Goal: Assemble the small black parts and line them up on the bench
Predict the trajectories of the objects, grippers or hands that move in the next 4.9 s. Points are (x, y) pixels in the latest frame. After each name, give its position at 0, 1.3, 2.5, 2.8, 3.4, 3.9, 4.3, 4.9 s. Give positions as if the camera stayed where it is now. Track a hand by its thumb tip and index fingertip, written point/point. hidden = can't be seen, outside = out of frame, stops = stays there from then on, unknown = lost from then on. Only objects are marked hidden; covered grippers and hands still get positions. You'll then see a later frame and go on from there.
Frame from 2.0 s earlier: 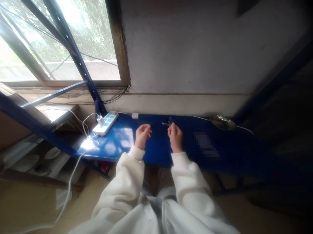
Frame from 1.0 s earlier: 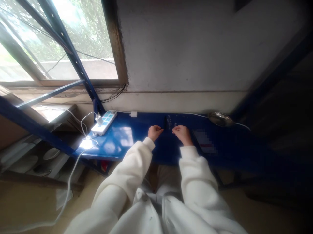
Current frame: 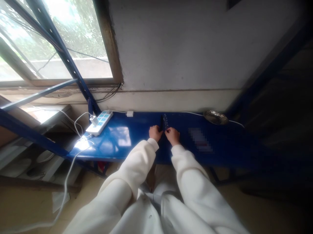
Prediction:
small black part with metal tip: (166, 130) (153, 126) (147, 127) (146, 128) (135, 125) stops
left hand: (162, 131)/(159, 129) (147, 126)/(147, 125) (149, 128)/(147, 128) (150, 129)/(148, 132) (138, 127)/(137, 127) (136, 127)/(135, 127) (136, 128)/(135, 128) (159, 132)/(162, 123)
right hand: (166, 131)/(167, 131) (154, 129)/(154, 131) (149, 130)/(151, 133) (150, 131)/(149, 133) (161, 127)/(158, 125) (162, 129)/(159, 128) (164, 128)/(163, 127) (166, 129)/(169, 126)

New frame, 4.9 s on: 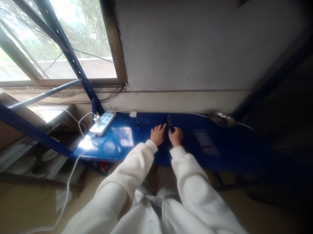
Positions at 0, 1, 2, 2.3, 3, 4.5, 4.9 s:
small black part with metal tip: (170, 128) (164, 128) (160, 130) (160, 130) (142, 123) stops
left hand: (163, 133)/(166, 124) (160, 127)/(160, 127) (161, 128)/(160, 128) (161, 128)/(160, 130) (140, 122)/(142, 123) (140, 123)/(141, 124) (149, 119)/(150, 118)
right hand: (170, 130)/(173, 127) (165, 130)/(165, 131) (161, 130)/(162, 133) (161, 131)/(162, 134) (160, 132)/(159, 131) (161, 131)/(160, 132) (162, 131)/(161, 131)

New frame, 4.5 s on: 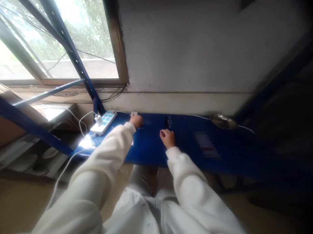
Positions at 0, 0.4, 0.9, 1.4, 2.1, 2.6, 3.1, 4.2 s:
small black part with metal tip: hidden hidden hidden (170, 127) (164, 128) (163, 129) (162, 129) (154, 124)
left hand: (141, 123)/(141, 124) (150, 119)/(150, 118) (163, 130)/(167, 124) (160, 130)/(160, 130) (157, 129)/(157, 129) (156, 129)/(157, 129) (160, 131)/(162, 128) (152, 121)/(153, 122)
right hand: (162, 132)/(160, 133) (163, 132)/(161, 132) (172, 129)/(171, 128) (170, 129)/(171, 129) (163, 130)/(163, 130) (164, 130)/(164, 131) (163, 131)/(163, 132) (161, 131)/(161, 131)

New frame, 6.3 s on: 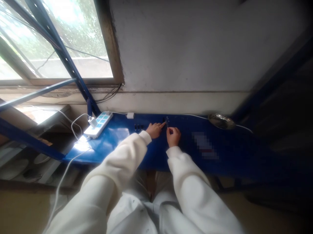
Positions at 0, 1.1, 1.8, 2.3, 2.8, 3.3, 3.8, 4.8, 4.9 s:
small black part with metal tip: hidden (167, 125) (159, 129) (160, 130) (157, 131) (154, 129) (147, 127) stops
left hand: (161, 130)/(166, 123) (154, 131)/(154, 130) (152, 131)/(152, 130) (153, 130)/(152, 129) (156, 132)/(156, 130) (150, 130)/(150, 127) (145, 128)/(146, 130) (147, 129)/(148, 132) (147, 129)/(148, 132)
right hand: (169, 128)/(168, 130) (167, 125)/(168, 127) (159, 130)/(159, 131) (159, 131)/(159, 132) (158, 132)/(158, 132) (155, 130)/(155, 130) (147, 129)/(148, 129) (168, 127)/(168, 127) (167, 126)/(168, 126)

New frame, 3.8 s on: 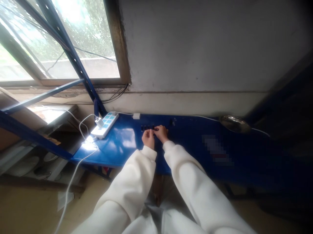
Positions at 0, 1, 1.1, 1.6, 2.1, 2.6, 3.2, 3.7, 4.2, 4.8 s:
small black part with metal tip: hidden (175, 125) (174, 125) (175, 125) (182, 128) (180, 129) (173, 134) (171, 134) (170, 134) (162, 131)
left hand: (152, 130)/(152, 132) (154, 131)/(154, 134) (154, 131)/(155, 134) (164, 135)/(165, 136) (171, 128)/(172, 119) (170, 128)/(170, 127) (169, 131)/(168, 130) (167, 129)/(167, 127) (168, 133)/(169, 133) (150, 129)/(152, 134)
right hand: (153, 130)/(154, 130) (175, 128)/(175, 128) (174, 128)/(175, 127) (174, 126)/(174, 127) (177, 131)/(177, 132) (176, 131)/(176, 132) (172, 134)/(172, 136) (171, 133)/(171, 135) (171, 134)/(171, 136) (161, 132)/(162, 132)

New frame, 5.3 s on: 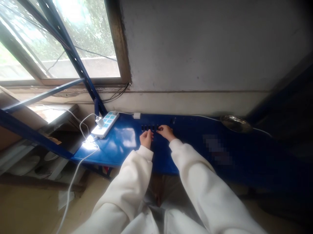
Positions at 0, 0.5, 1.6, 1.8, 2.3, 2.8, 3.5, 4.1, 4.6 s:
small black part with metal tip: (174, 121) (174, 121) (166, 130) (165, 130) (165, 131) (165, 131) (162, 128) stops
left hand: (151, 129)/(153, 134) (151, 130)/(153, 135) (158, 132)/(159, 130) (158, 133)/(159, 131) (160, 133)/(159, 131) (162, 134)/(161, 132) (156, 130)/(156, 131) (154, 129)/(154, 132) (152, 130)/(153, 134)
right hand: (157, 131)/(159, 130) (171, 124)/(174, 123) (166, 131)/(166, 132) (166, 132)/(165, 131) (166, 132)/(165, 131) (167, 132)/(165, 129) (162, 130)/(164, 131) (165, 131)/(166, 128) (168, 133)/(167, 136)

